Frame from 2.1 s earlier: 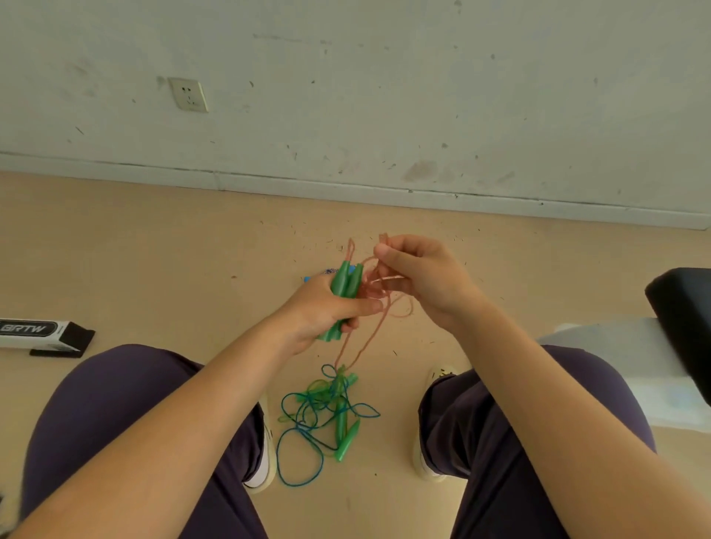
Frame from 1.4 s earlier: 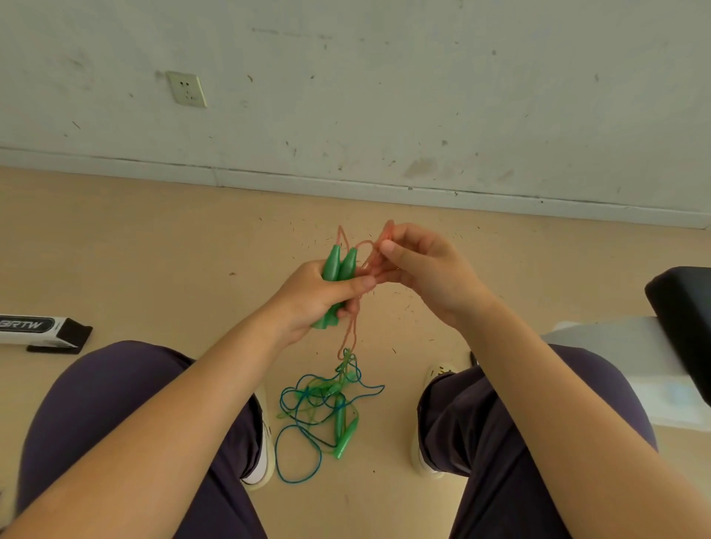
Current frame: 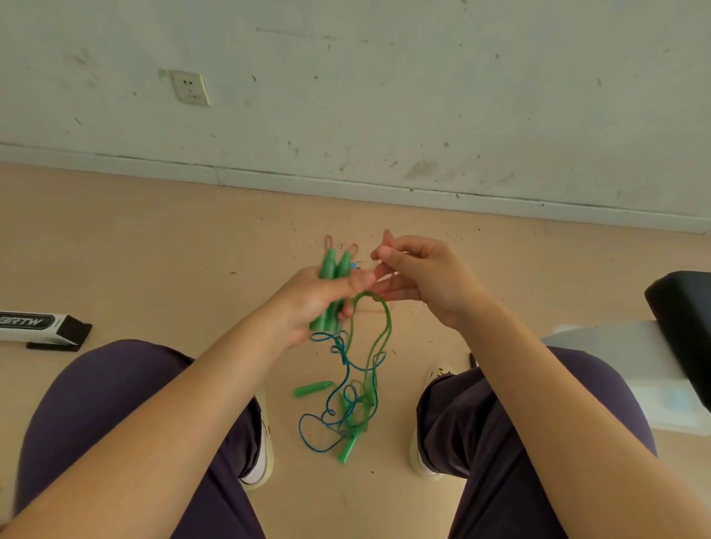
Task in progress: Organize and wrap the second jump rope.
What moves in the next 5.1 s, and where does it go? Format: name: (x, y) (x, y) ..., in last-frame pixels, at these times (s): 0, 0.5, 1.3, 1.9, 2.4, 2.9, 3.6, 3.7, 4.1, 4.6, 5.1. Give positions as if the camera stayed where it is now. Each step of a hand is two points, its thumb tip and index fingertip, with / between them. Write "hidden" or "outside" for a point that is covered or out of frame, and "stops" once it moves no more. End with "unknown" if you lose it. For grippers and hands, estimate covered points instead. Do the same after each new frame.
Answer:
pink jump rope with green handles: (337, 276) (346, 273) (318, 260) (325, 264) (297, 248) (323, 267) (313, 260) (306, 260) (334, 282) (341, 292) (334, 288)
blue jump rope with green handles: (342, 391) (345, 383) (342, 374) (339, 368) (334, 355) (343, 366) (362, 331) (359, 319) (364, 304) (386, 317) (369, 334)
green jump rope with green handles: (364, 367) (364, 371) (379, 365) (373, 354) (376, 327) (369, 355) (385, 352) (379, 346) (367, 331) (372, 336) (381, 372)
left hand: (377, 279)/(369, 284) (380, 281)/(372, 269) (339, 255)/(333, 271) (350, 263)/(350, 280) (318, 246)/(310, 265) (354, 260)/(350, 272) (338, 259)/(333, 271) (327, 256)/(324, 266) (376, 281)/(366, 291) (381, 311)/(382, 303) (361, 304)/(354, 309)
right hand: (379, 253)/(374, 259) (379, 260)/(378, 269) (356, 287)/(366, 289) (355, 289)/(359, 290) (401, 247)/(407, 273) (343, 302)/(352, 303) (392, 265)/(389, 279) (400, 248)/(399, 265) (405, 233)/(406, 254) (399, 248)/(415, 254) (364, 312)/(376, 304)

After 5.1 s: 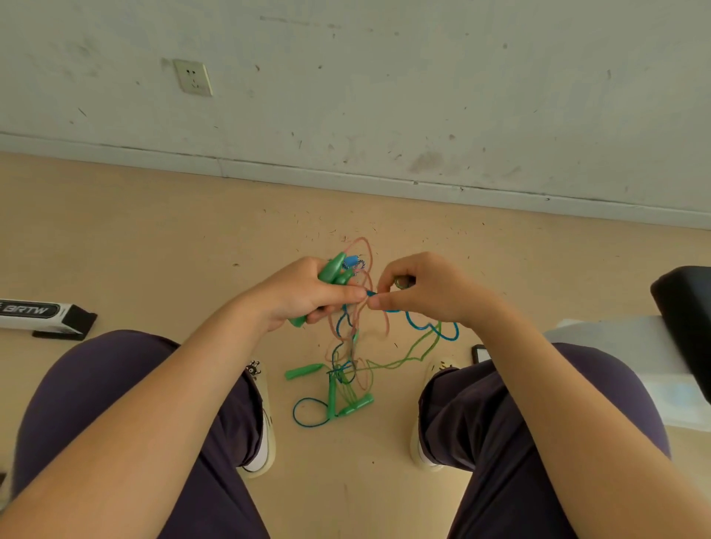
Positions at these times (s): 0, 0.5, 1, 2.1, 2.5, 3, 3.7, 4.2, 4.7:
pink jump rope with green handles: (337, 278) (325, 282) (334, 278) (320, 289) (331, 285) (337, 278) (311, 261) (264, 235) (310, 268)
blue jump rope with green handles: (372, 322) (363, 294) (356, 359) (381, 297) (364, 346) (368, 352) (402, 315) (390, 317) (394, 327)
green jump rope with green handles: (383, 361) (384, 355) (337, 359) (336, 355) (327, 360) (328, 347) (356, 298) (372, 345) (366, 344)
left hand: (364, 294)/(357, 299) (351, 302)/(345, 310) (370, 296)/(350, 305) (343, 307)/(333, 319) (367, 302)/(351, 318) (360, 297)/(348, 300) (339, 252)/(341, 265) (281, 227)/(288, 235) (342, 258)/(335, 269)
right hand: (367, 302)/(379, 294) (389, 268)/(392, 267) (353, 301)/(364, 309) (393, 247)/(413, 282) (348, 293)/(359, 318) (354, 287)/(356, 307) (402, 247)/(404, 259) (396, 283)/(396, 283) (380, 270)/(379, 260)

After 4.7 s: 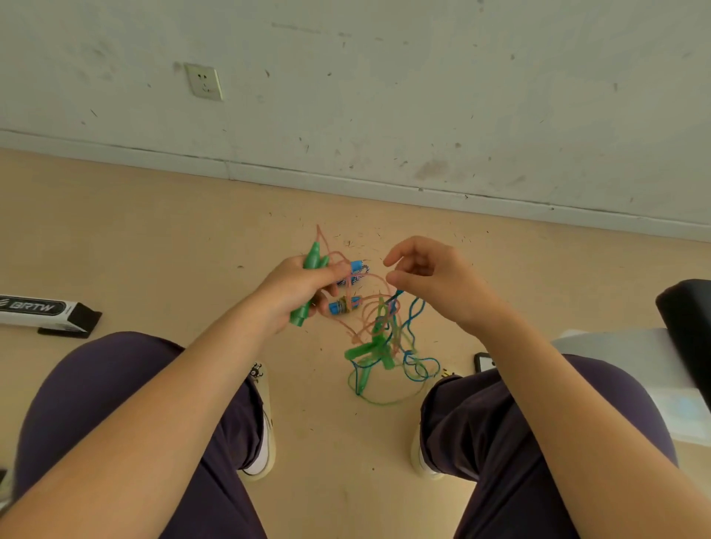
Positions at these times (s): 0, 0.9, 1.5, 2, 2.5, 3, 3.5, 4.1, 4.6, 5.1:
pink jump rope with green handles: (317, 272) (339, 291) (249, 237) (318, 265) (294, 241) (345, 293) (318, 258) (309, 258) (322, 265) (300, 248)
blue jump rope with green handles: (400, 333) (394, 355) (392, 340) (380, 402) stops
green jump rope with green handles: (375, 350) (369, 368) (363, 354) (359, 390) stops
left hand: (349, 263)/(342, 274) (381, 288)/(368, 310) (266, 219)/(267, 223) (349, 256)/(354, 265) (327, 227)/(320, 230) (378, 294)/(367, 310) (331, 222)/(328, 242) (318, 221)/(326, 237) (340, 233)/(342, 249) (346, 242)/(324, 247)
right hand: (387, 277)/(386, 266) (368, 302)/(369, 306) (404, 296)/(407, 304) (378, 297)/(383, 279) (386, 277)/(378, 288) (415, 243)/(408, 234) (355, 328)/(360, 326) (350, 331)/(358, 329) (350, 331)/(360, 325) (385, 291)/(378, 300)

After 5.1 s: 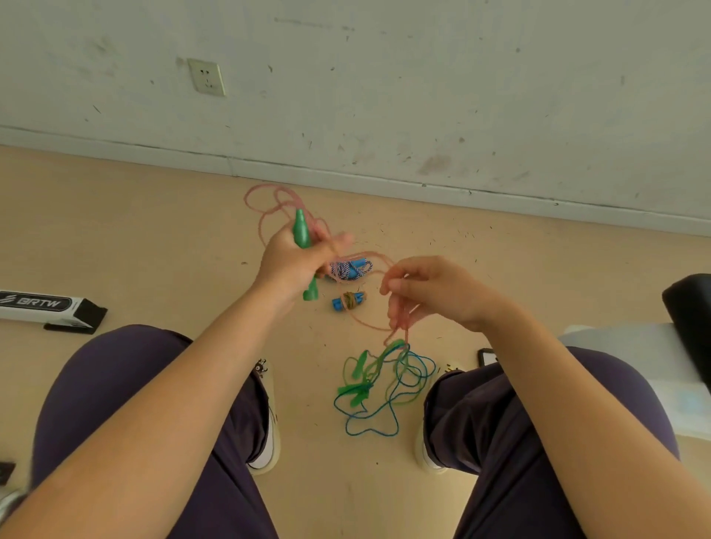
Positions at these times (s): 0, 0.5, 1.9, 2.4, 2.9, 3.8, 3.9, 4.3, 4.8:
pink jump rope with green handles: (306, 242) (358, 279) (294, 237) (277, 238) (289, 237) (308, 265) (306, 281) (313, 357) (313, 357)
blue jump rope with green handles: (383, 391) (383, 391) (379, 371) (382, 317) (368, 341) (372, 336) (372, 339) (362, 346) (363, 325)
green jump rope with green handles: (369, 376) (369, 376) (367, 355) (427, 321) (383, 358) (384, 336) (384, 341) (378, 363) (371, 332)
left hand: (351, 236)/(330, 241) (394, 314)/(370, 302) (319, 238)/(318, 248) (291, 240)/(291, 248) (307, 236)/(306, 247) (327, 269)/(318, 268) (326, 276)/(309, 263) (359, 269)/(375, 300) (350, 288)/(350, 307)
right hand: (390, 285)/(384, 294) (372, 264)/(369, 272) (375, 286)/(383, 305) (453, 229)/(442, 250) (403, 293)/(403, 312) (404, 261)/(400, 282) (394, 262)/(389, 283) (406, 231)/(393, 248) (392, 249)/(386, 262)

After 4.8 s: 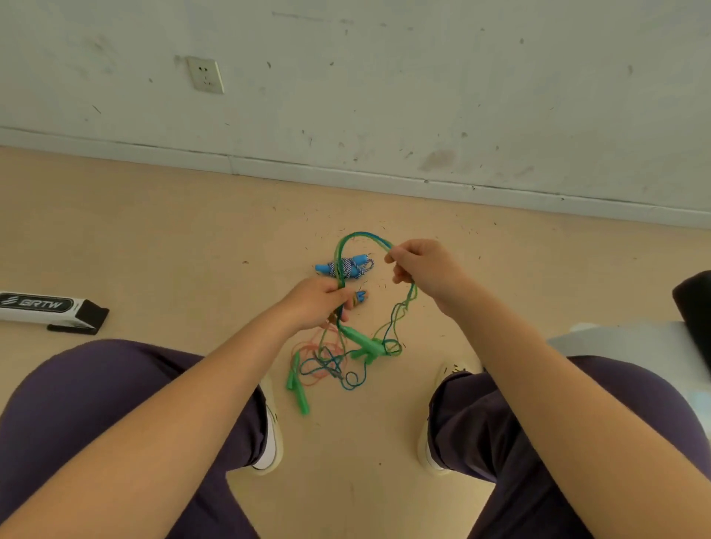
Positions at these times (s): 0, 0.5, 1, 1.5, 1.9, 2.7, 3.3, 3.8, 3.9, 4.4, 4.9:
pink jump rope with green handles: (311, 365) (311, 365) (323, 348) (328, 327) (376, 242) (386, 268) (330, 332) (373, 294) (362, 315) (354, 267) (353, 268)
blue jump rope with green handles: (361, 328) (345, 322) (334, 367) stops
left hand: (349, 289)/(349, 308) (337, 288)/(334, 287) (326, 369)/(309, 347) (344, 314)/(346, 324) (385, 253)/(377, 218) (417, 276)/(396, 296) (382, 265)/(382, 291) (359, 268)/(366, 286) (383, 281)/(388, 298) (346, 264)/(344, 287) (360, 271)/(349, 290)
right hand: (392, 249)/(386, 262) (368, 269)/(376, 270) (330, 352)/(342, 354) (350, 301)/(347, 309) (378, 194)/(378, 215) (421, 155)/(405, 174) (356, 287)/(356, 268) (416, 224)/(399, 264) (380, 249)/(382, 279) (416, 240)/(405, 268) (409, 237)/(414, 257)

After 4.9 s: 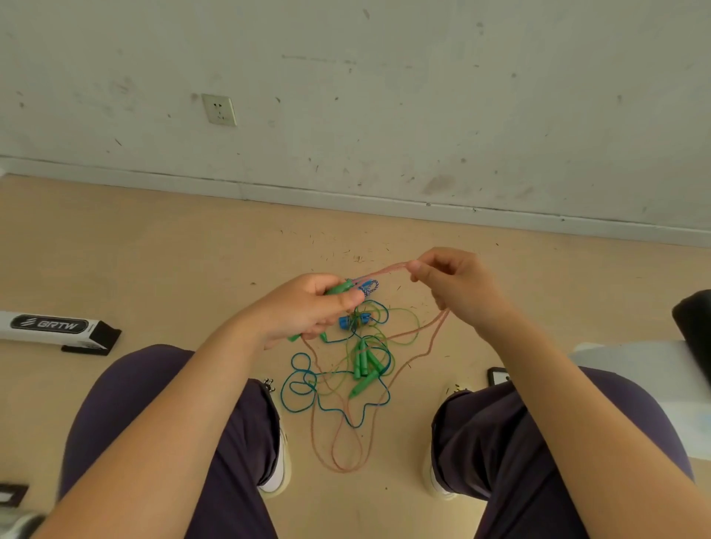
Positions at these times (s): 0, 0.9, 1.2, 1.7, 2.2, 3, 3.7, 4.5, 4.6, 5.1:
pink jump rope with green handles: (355, 289) (332, 297) (336, 298) (297, 272) (322, 287) (329, 313) (324, 310) (326, 329) (330, 335) (360, 313)
left hand: (363, 291)/(353, 309) (375, 313)/(364, 298) (363, 282)/(368, 300) (314, 251)/(321, 265) (358, 283)/(334, 294) (369, 293)/(348, 315) (363, 302)/(357, 315) (366, 308)/(368, 317) (379, 329)/(378, 325) (370, 331)/(358, 334)
right hand: (409, 259)/(414, 278) (373, 276)/(366, 285) (381, 259)/(370, 259) (367, 314)/(366, 319) (379, 259)/(372, 267) (354, 313)/(361, 296) (355, 317)/(365, 306) (394, 275)/(393, 274) (372, 293)/(368, 280) (389, 294)/(383, 293)

